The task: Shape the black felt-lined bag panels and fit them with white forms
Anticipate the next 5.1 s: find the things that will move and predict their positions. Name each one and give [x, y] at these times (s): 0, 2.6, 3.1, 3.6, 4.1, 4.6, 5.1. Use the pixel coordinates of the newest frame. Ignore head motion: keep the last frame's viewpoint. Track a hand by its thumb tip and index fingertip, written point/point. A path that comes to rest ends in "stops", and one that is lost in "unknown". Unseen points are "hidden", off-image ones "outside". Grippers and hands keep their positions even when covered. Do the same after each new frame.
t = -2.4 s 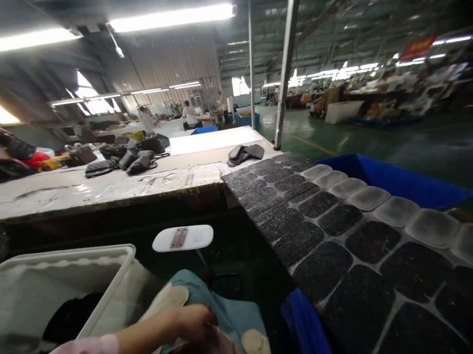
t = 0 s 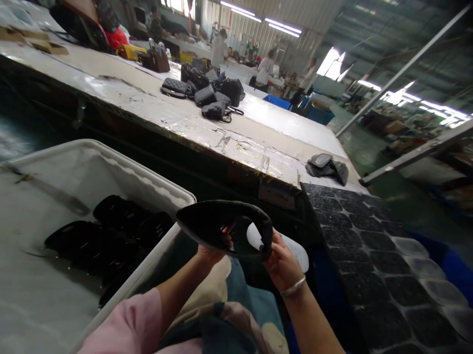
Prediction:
black quilted felt-lined bag panel: [224, 228] [321, 247] [321, 252] [307, 253] [305, 249] [294, 240] [303, 238]

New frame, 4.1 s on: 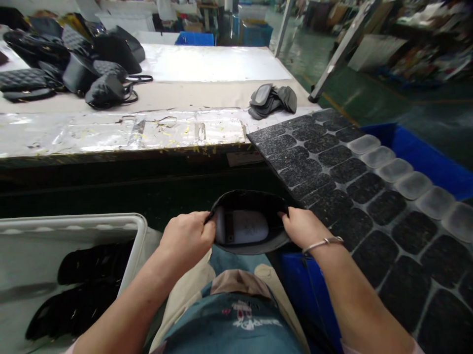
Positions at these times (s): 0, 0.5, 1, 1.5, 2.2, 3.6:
black quilted felt-lined bag panel: [250, 222] [236, 218] [238, 216] [241, 217] [233, 218] [229, 225]
left hand: [213, 219]/[210, 230] [195, 217]/[198, 229] [191, 214]/[187, 227] [193, 217]/[188, 228] [184, 218]/[185, 226] [188, 229]/[191, 228]
right hand: [278, 216]/[280, 223] [269, 216]/[277, 224] [222, 233]/[209, 220] [209, 234]/[210, 225] [200, 235]/[205, 228] [204, 240]/[194, 232]

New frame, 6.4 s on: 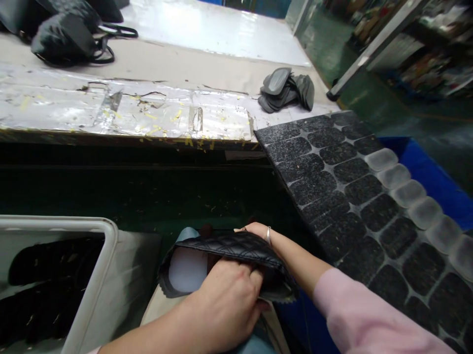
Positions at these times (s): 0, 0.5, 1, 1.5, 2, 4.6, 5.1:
black quilted felt-lined bag panel: [225, 258] [225, 257] [223, 262] [232, 270] [229, 269] [227, 265] [225, 265]
left hand: [268, 304]/[266, 280] [265, 295]/[268, 281] [262, 289]/[265, 279] [167, 260]/[174, 255] [176, 264]/[165, 279] [181, 255]/[168, 267] [183, 255]/[169, 268]

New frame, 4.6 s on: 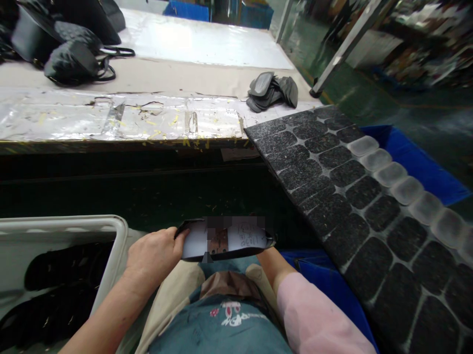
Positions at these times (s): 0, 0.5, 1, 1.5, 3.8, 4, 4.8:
left hand: [185, 231]/[174, 244] [186, 231]/[175, 245] [185, 235]/[172, 250] [185, 234]/[175, 248] [170, 245]/[171, 253] [171, 245]/[167, 255] [174, 245]/[170, 258]

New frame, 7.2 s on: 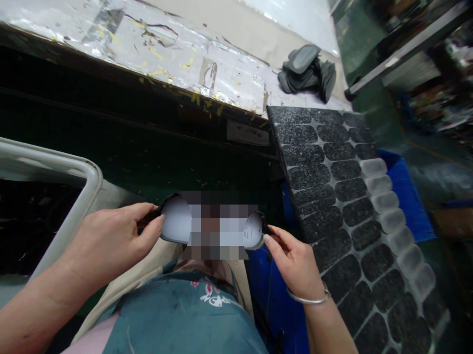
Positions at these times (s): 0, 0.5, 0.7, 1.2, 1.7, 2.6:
black quilted felt-lined bag panel: [212, 222] [217, 225] [216, 225] [218, 223] [220, 226] [219, 235]
left hand: [162, 218]/[157, 215] [163, 222]/[166, 207] [166, 216]/[167, 192] [178, 196]/[186, 193] [172, 246]/[173, 244] [144, 206]/[169, 189]
right hand: [268, 239]/[266, 232] [262, 233]/[267, 235] [258, 223]/[264, 201] [261, 214]/[254, 207] [248, 255]/[245, 251] [271, 222]/[263, 209]

